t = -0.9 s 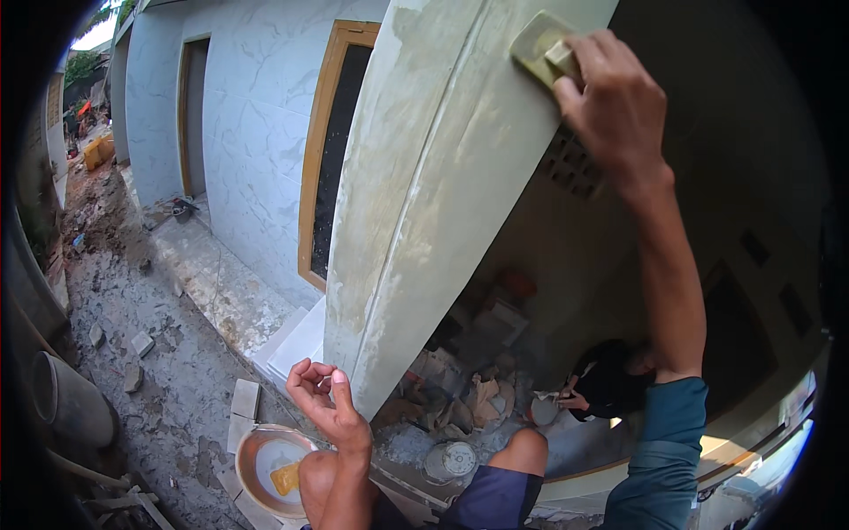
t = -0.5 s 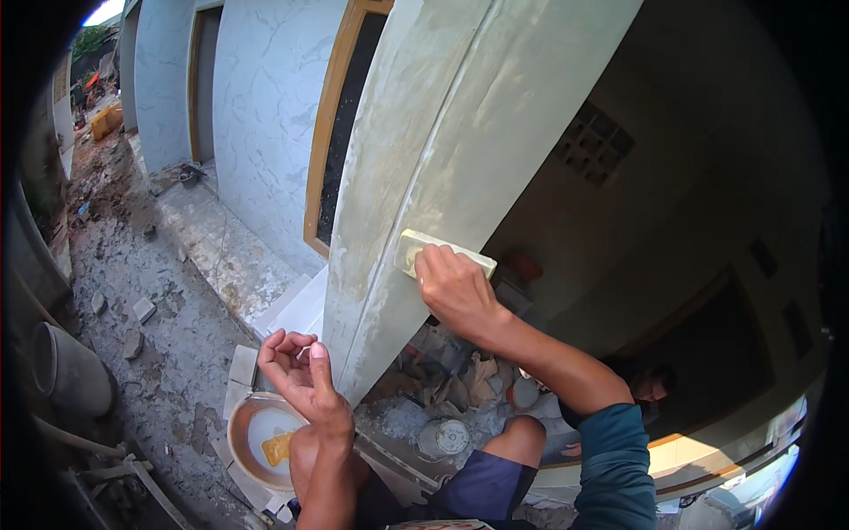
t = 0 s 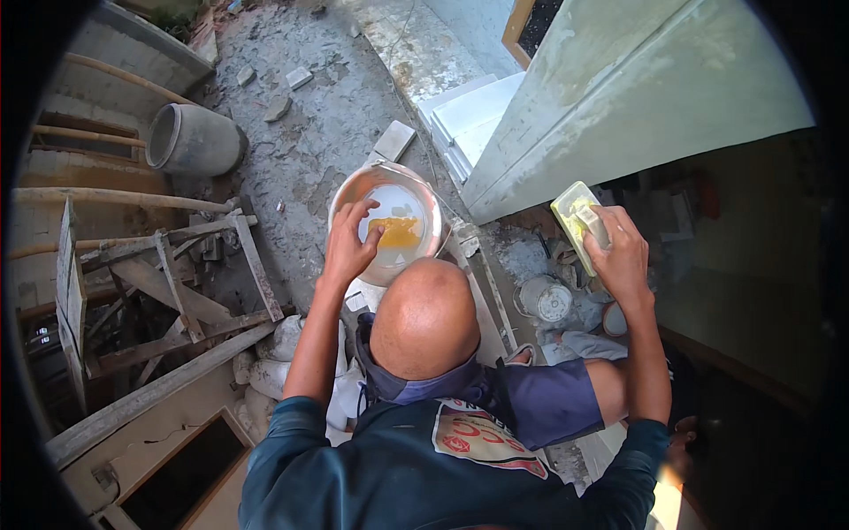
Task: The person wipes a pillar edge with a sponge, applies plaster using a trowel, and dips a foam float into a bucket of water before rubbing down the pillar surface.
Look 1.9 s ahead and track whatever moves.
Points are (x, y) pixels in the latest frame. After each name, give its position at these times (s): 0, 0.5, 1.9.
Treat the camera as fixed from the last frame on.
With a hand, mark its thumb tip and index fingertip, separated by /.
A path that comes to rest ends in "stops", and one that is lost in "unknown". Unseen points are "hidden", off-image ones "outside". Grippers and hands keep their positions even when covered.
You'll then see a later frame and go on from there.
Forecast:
yellow plastering float with handle: (581, 225) (601, 250) (785, 152)
yellow sponge: (394, 232) (390, 221) (489, 68)
left hand: (377, 225)/(377, 198) (396, 232)/(389, 211) (494, 78)/(480, 42)
right hand: (594, 231)/(597, 207) (610, 257)/(619, 234) (796, 181)/(799, 142)

